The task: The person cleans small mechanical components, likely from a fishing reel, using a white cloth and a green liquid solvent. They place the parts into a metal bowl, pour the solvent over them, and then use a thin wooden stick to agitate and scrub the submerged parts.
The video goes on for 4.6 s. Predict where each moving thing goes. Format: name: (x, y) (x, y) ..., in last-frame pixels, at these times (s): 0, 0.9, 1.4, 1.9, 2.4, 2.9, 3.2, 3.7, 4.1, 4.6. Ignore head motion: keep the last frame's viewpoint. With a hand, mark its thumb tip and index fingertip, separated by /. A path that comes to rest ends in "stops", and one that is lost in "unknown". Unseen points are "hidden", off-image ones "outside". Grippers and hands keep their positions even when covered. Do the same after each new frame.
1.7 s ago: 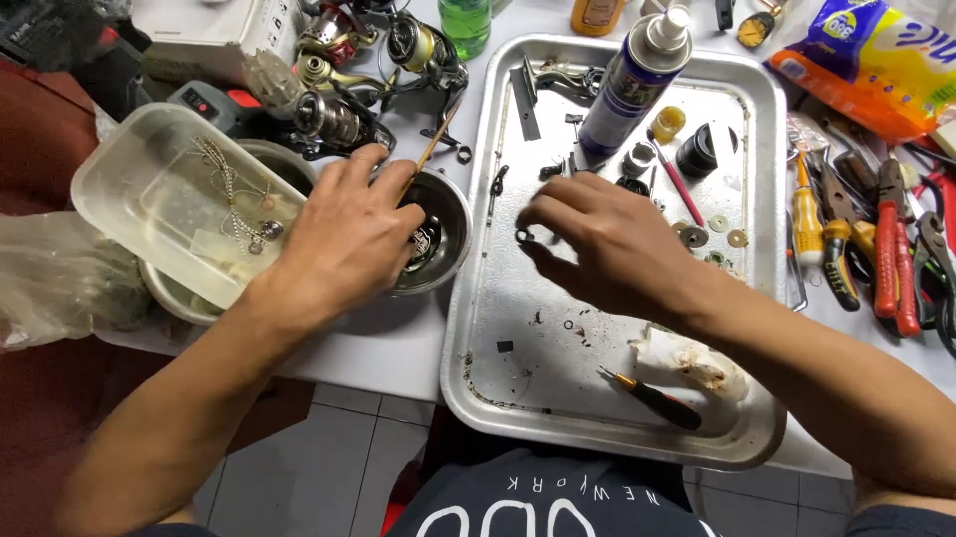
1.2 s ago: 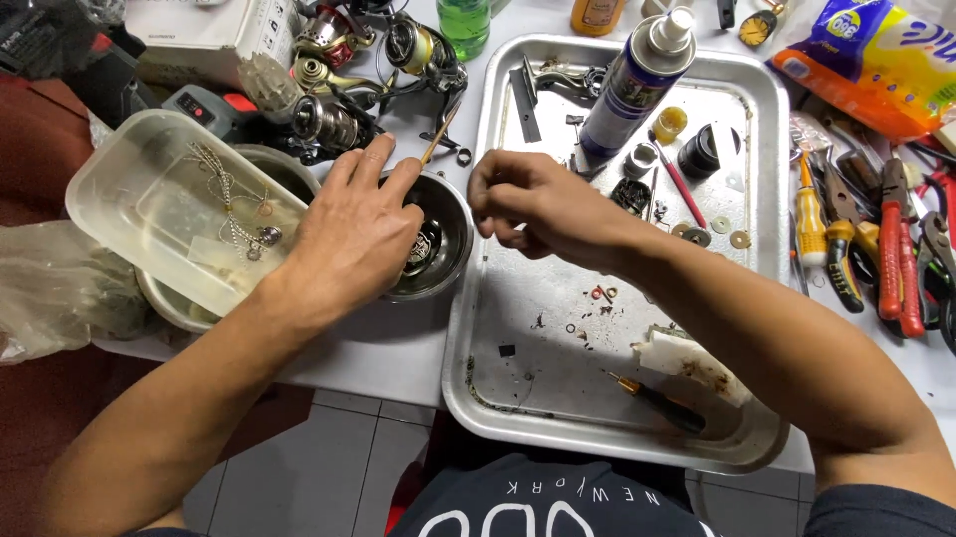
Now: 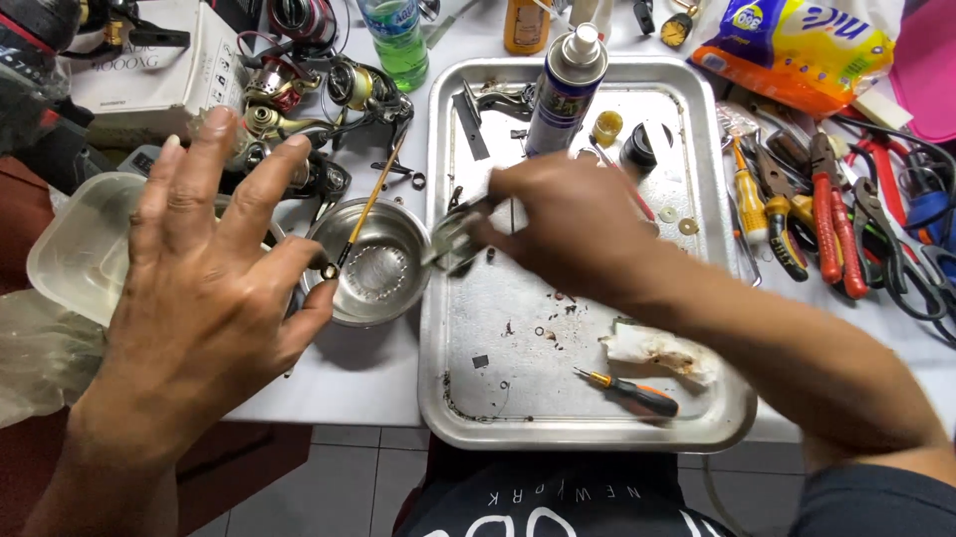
round steel bowl: (369, 261) (369, 261) (369, 261) (369, 261) (372, 272) (482, 284) (604, 281) (572, 264) (603, 261) (582, 267)
thin wooden brush stick: (356, 234) (356, 234) (356, 234) (356, 234) (342, 239) (327, 247) (387, 272) (384, 265) stops
dark reel body with gear: (456, 239) (652, 85) (649, 95) stops
left hand: (331, 291)/(295, 266) (384, 279)/(361, 276) (383, 264)/(356, 276) (349, 256)/(328, 233) (345, 252)/(318, 249) (331, 262)/(301, 259) (388, 278)/(366, 281) (396, 276)/(379, 265) (499, 324)/(498, 312) (472, 310)/(468, 285)
right hand: (467, 224)/(487, 213) (685, 62)/(718, 72) (671, 57)/(736, 96) (430, 302)/(429, 286) (391, 332)/(390, 327) (511, 357)/(509, 342) (621, 349)/(628, 343) (605, 326)/(601, 319) (634, 330)/(631, 316) (617, 325)/(607, 315)

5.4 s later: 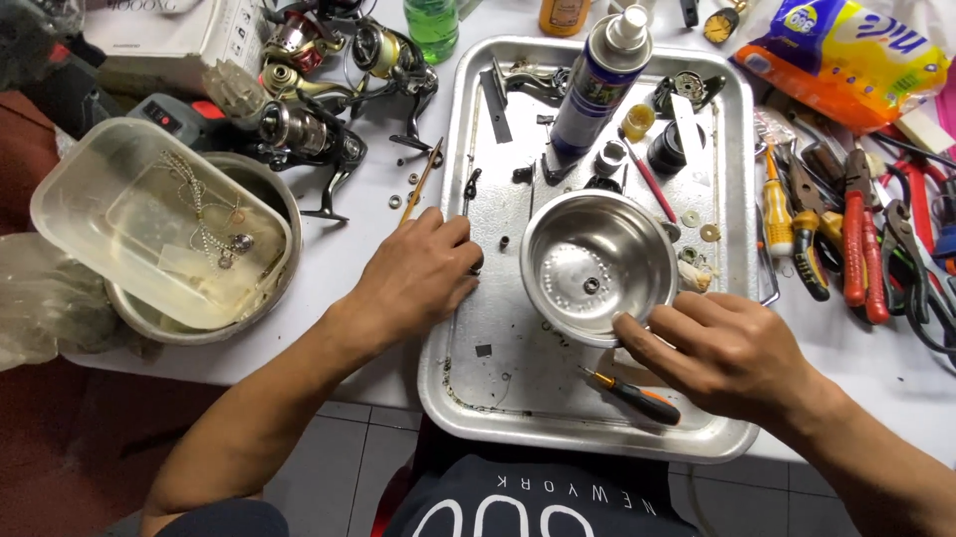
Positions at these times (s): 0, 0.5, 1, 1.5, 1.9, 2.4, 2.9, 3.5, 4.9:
round steel bowl: (599, 267) (518, 291) stops
small metal bearing: hidden hidden hidden (625, 268) (633, 268) (635, 266) (640, 277) (631, 283) (651, 313)
left hand: (470, 280)/(464, 265) (421, 223)/(408, 227) (546, 274)/(571, 225) (628, 276)/(663, 218) (622, 265)/(633, 259) (627, 257)/(631, 259) (637, 270)/(639, 263) (625, 283)/(632, 283) (657, 312)/(637, 321)
right hand: (630, 332)/(620, 321) (558, 341)/(565, 336) (577, 313)/(568, 288) (639, 267)/(621, 280) (642, 261)/(627, 274) (642, 275)/(642, 249) (649, 277)/(639, 278) (639, 292)/(631, 287) (654, 328)/(650, 308)

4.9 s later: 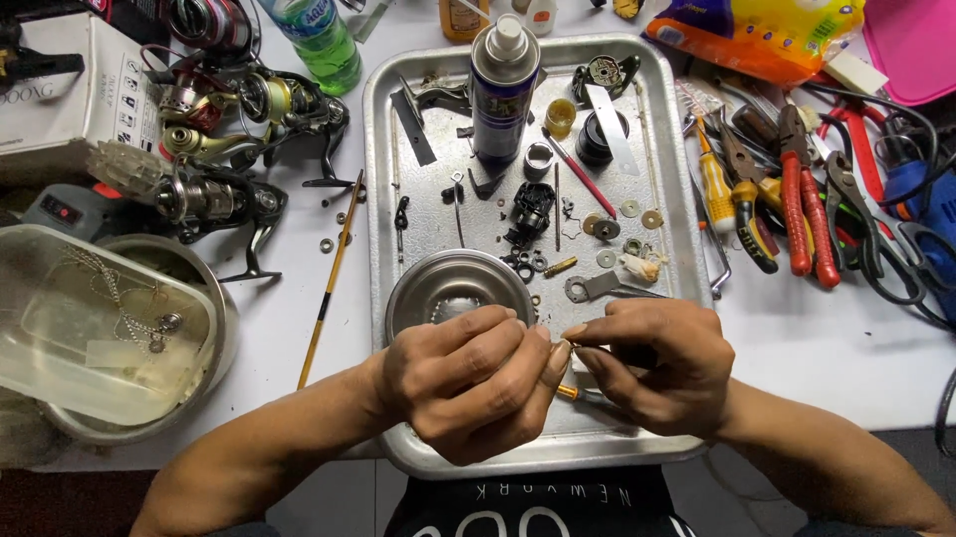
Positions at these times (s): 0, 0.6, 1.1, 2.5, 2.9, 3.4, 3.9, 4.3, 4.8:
small metal bearing: (569, 343) (565, 328) (557, 324) (570, 319) (571, 315) (572, 321) (572, 310) (524, 309) (473, 308)
left hand: (563, 351)/(549, 360) (556, 340)/(561, 324) (544, 330)/(555, 321) (553, 325)/(560, 317) (542, 331)/(559, 311) (555, 322)/(559, 313) (557, 320)/(565, 302) (480, 268)/(479, 261) (373, 255)/(352, 256)
right hand: (583, 352)/(575, 332) (577, 335)/(584, 330) (565, 334)/(568, 327) (574, 314)/(578, 324) (585, 316)/(576, 323) (597, 314)/(575, 327) (592, 300)/(568, 312) (579, 279)/(572, 285) (489, 288)/(453, 278)

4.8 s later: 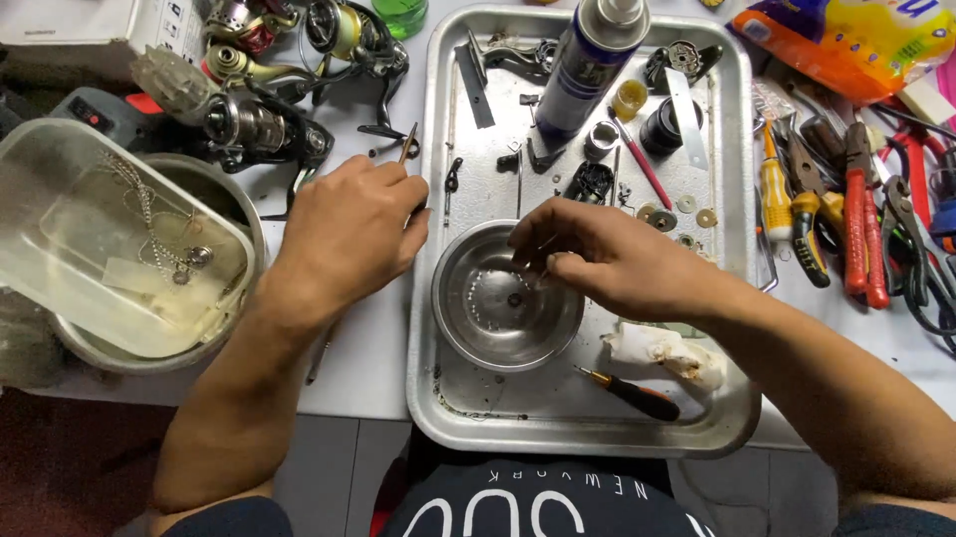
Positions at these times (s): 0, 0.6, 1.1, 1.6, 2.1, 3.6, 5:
stained white cloth: (665, 352) (665, 352) (665, 352) (704, 290) (640, 248) (621, 279) (645, 292)
small metal bearing: (532, 282) (476, 275) stops
left hand: (426, 213)/(403, 211) (416, 219)/(397, 227) (438, 219)/(408, 214) (509, 269)/(572, 182) (525, 223)/(624, 164) (650, 269)/(668, 241) (657, 297)/(700, 275)
right hand: (553, 262)/(513, 248) (537, 285)/(503, 259) (679, 327)/(680, 295) (718, 333)/(725, 311) (664, 265)/(652, 225) (648, 287)/(641, 274) (704, 291)/(702, 284)

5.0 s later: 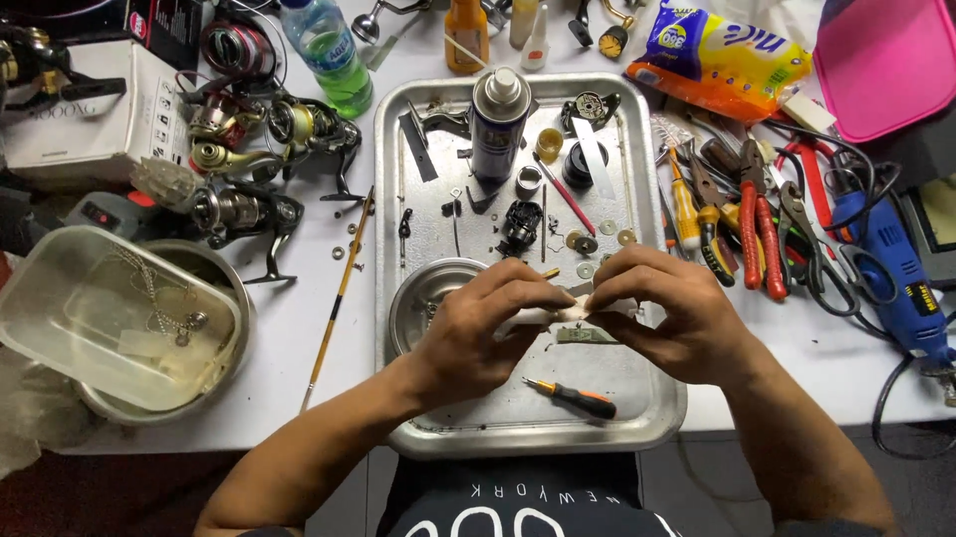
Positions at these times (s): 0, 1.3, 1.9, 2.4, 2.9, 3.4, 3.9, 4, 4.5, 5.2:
plastic bottle of green solvent: (329, 55) (326, 54) outside (545, 380) (601, 374) (561, 274) (572, 287) (563, 291) (554, 316) (546, 316)
blue bottle cap: (296, 3) outside outside (517, 361) (525, 289) (532, 237) (537, 278) (524, 281) (408, 284) (384, 293)
stained white cloth: (577, 309) (602, 367) stops
left hand: (553, 317)/(573, 298) (320, 229)/(332, 206) (305, 237)/(307, 209) (416, 426)/(419, 305) (604, 389)/(592, 358) (573, 215)/(512, 241) (531, 302)/(577, 298) (520, 316)/(559, 301) (396, 309)/(422, 269) (394, 313)/(401, 288)
right hand: (590, 308)/(582, 303) (286, 53)/outside (256, 35)/outside (570, 476)/(496, 377) (620, 428)/(565, 375) (518, 303)/(556, 238) (532, 311)/(563, 235) (525, 325)/(552, 249) (523, 350)/(526, 275) (531, 357)/(507, 278)

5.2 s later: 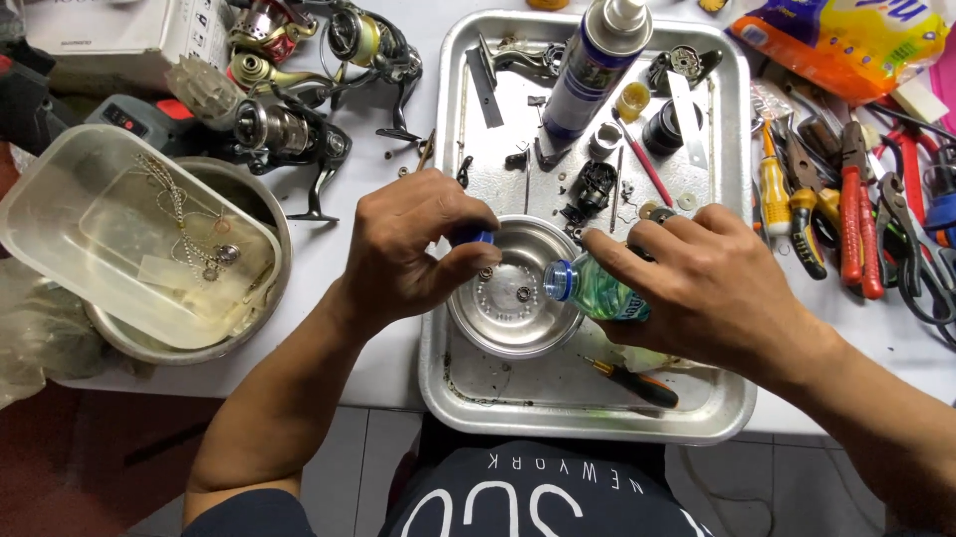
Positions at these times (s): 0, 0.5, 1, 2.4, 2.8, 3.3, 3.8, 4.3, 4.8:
plastic bottle of green solvent: (612, 289) (604, 286) (615, 286) (614, 271) (631, 259) (646, 254) (667, 253) outside hidden
blue bottle cap: (474, 236) (478, 238) (483, 237) (545, 238) (605, 246) (639, 218) (683, 234) hidden hidden
thin wooden brush stick: (424, 154) (424, 154) (424, 154) (424, 154) (424, 154) (424, 154) (424, 154) (424, 154) (373, 256)
left hand: (496, 257)/(491, 233) (506, 253)/(497, 234) (511, 253)/(502, 229) (557, 269)/(556, 217) (631, 268)/(624, 217) (674, 251)/(656, 200) (700, 248)/(700, 213) outside (387, 308)/(374, 286)
right hand: (599, 331)/(590, 240) (594, 323)/(577, 233) (605, 322)/(593, 232) (583, 318)/(595, 214) (579, 289)/(623, 187) (584, 275)/(644, 176) (637, 315)/(643, 223) (341, 11)/outside unknown

